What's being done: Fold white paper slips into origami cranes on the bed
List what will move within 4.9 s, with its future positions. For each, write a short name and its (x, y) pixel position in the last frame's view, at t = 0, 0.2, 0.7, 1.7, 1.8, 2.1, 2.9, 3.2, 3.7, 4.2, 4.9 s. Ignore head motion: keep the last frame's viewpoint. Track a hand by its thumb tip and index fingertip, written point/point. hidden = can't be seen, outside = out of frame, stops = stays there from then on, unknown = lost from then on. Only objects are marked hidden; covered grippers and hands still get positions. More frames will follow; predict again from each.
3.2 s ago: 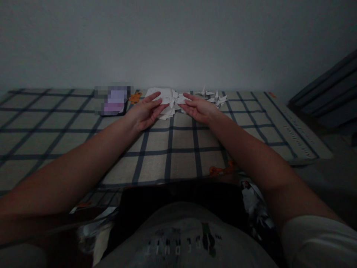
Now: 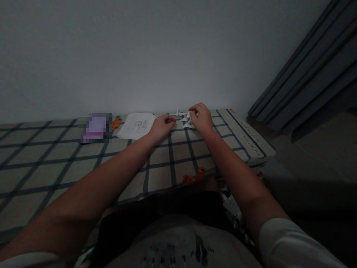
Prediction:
white printed paper slip: (136, 126) (136, 126) (135, 124) (134, 118) (133, 121) (130, 121) (126, 115) (126, 115) (128, 116) stops
left hand: (175, 123)/(176, 122) (156, 118)/(156, 117) (138, 127)/(142, 124) (126, 112)/(137, 118) (119, 110)/(137, 115) (132, 122)/(136, 117) (133, 118)/(137, 117) (139, 122)/(139, 118) stops
right hand: (194, 112)/(188, 112) (162, 116)/(158, 118) (138, 138)/(140, 131) (147, 123)/(147, 123) (145, 125)/(144, 126) (145, 132)/(143, 126) (146, 124)/(146, 125) (143, 123)/(152, 129) (145, 123)/(147, 118) (143, 122)/(148, 126) (143, 122)/(146, 126)

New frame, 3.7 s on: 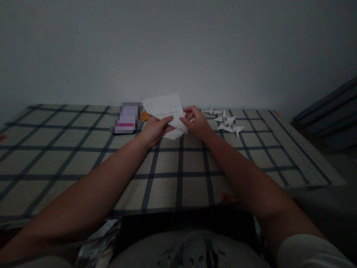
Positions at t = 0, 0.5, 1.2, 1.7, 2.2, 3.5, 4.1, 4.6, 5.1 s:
white printed paper slip: (167, 110) (168, 113) (168, 113) (167, 113) (168, 113) (169, 114) (171, 116) stops
right hand: (180, 119)/(183, 113) (180, 119)/(182, 123) (180, 118)/(181, 123) (180, 118)/(181, 122) (181, 119)/(183, 123) stops

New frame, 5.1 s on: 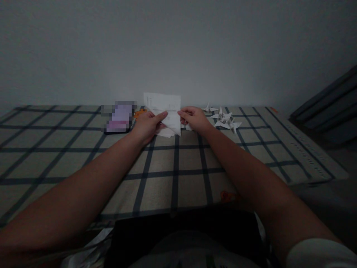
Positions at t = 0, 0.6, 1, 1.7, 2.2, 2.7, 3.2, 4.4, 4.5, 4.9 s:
left hand: (168, 114)/(167, 112) (163, 108)/(160, 113) (159, 106)/(155, 110) (163, 104)/(166, 110) (170, 115)/(169, 112) (169, 114)/(166, 111) (175, 121)/(173, 121) (176, 124)/(174, 124) stops

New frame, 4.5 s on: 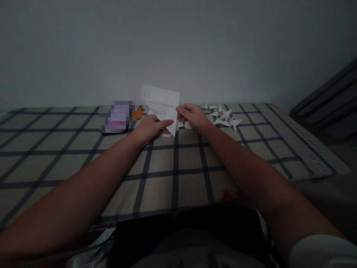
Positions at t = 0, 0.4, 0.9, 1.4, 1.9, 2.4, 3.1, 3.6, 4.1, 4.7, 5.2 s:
white printed paper slip: (162, 105) (163, 105) (164, 106) (169, 99) (173, 94) (175, 92) (161, 104) (155, 102) (162, 99) (170, 123) (170, 123)
left hand: (174, 122)/(173, 123) (174, 122)/(173, 122) (173, 122)/(173, 122) (173, 119)/(172, 114) (173, 117)/(166, 120) (173, 122)/(169, 117) (170, 113)/(169, 112) (165, 108)/(162, 109) (164, 109)/(166, 106) (170, 114)/(170, 115) (169, 114)/(169, 116)
right hand: (175, 108)/(178, 115) (175, 107)/(178, 115) (174, 107)/(178, 114) (177, 103)/(181, 111) (180, 98)/(184, 107) (183, 97)/(186, 105) (172, 109)/(177, 115) (166, 121)/(174, 123) (186, 96)/(187, 100) (177, 105)/(180, 105) (178, 103)/(180, 105)

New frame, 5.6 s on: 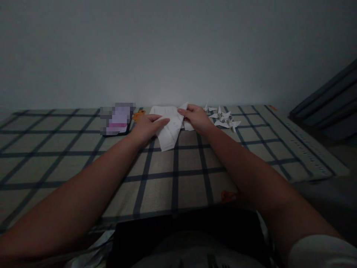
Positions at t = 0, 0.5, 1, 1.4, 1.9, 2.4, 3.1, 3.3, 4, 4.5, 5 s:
white printed paper slip: (170, 127) (170, 129) (170, 129) (171, 129) (172, 131) (171, 128) (170, 126) (169, 123) (167, 119) (165, 117) (170, 125)
left hand: (170, 120)/(169, 121) (172, 120)/(171, 123) (171, 120)/(170, 122) (172, 120)/(170, 122) (172, 123)/(171, 125) (170, 120)/(169, 121) (169, 117)/(168, 120) (168, 116)/(167, 119) (163, 111)/(162, 114) (158, 108)/(158, 110) (167, 120)/(163, 122)
right hand: (176, 109)/(180, 112) (180, 102)/(185, 110) (184, 99)/(185, 111) (180, 104)/(184, 111) (186, 103)/(188, 111) (178, 108)/(182, 114) (174, 114)/(178, 118) (173, 116)/(175, 118) (172, 120)/(172, 121) (176, 120)/(174, 118) (174, 117)/(178, 121)

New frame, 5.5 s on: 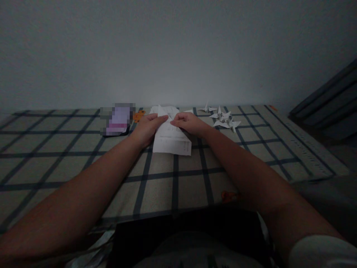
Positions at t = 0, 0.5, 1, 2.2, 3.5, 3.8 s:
left hand: (170, 118)/(167, 121) (163, 112)/(162, 114) (155, 109)/(159, 111) (165, 112)/(165, 114) (156, 110)/(161, 112) (166, 113)/(165, 120)

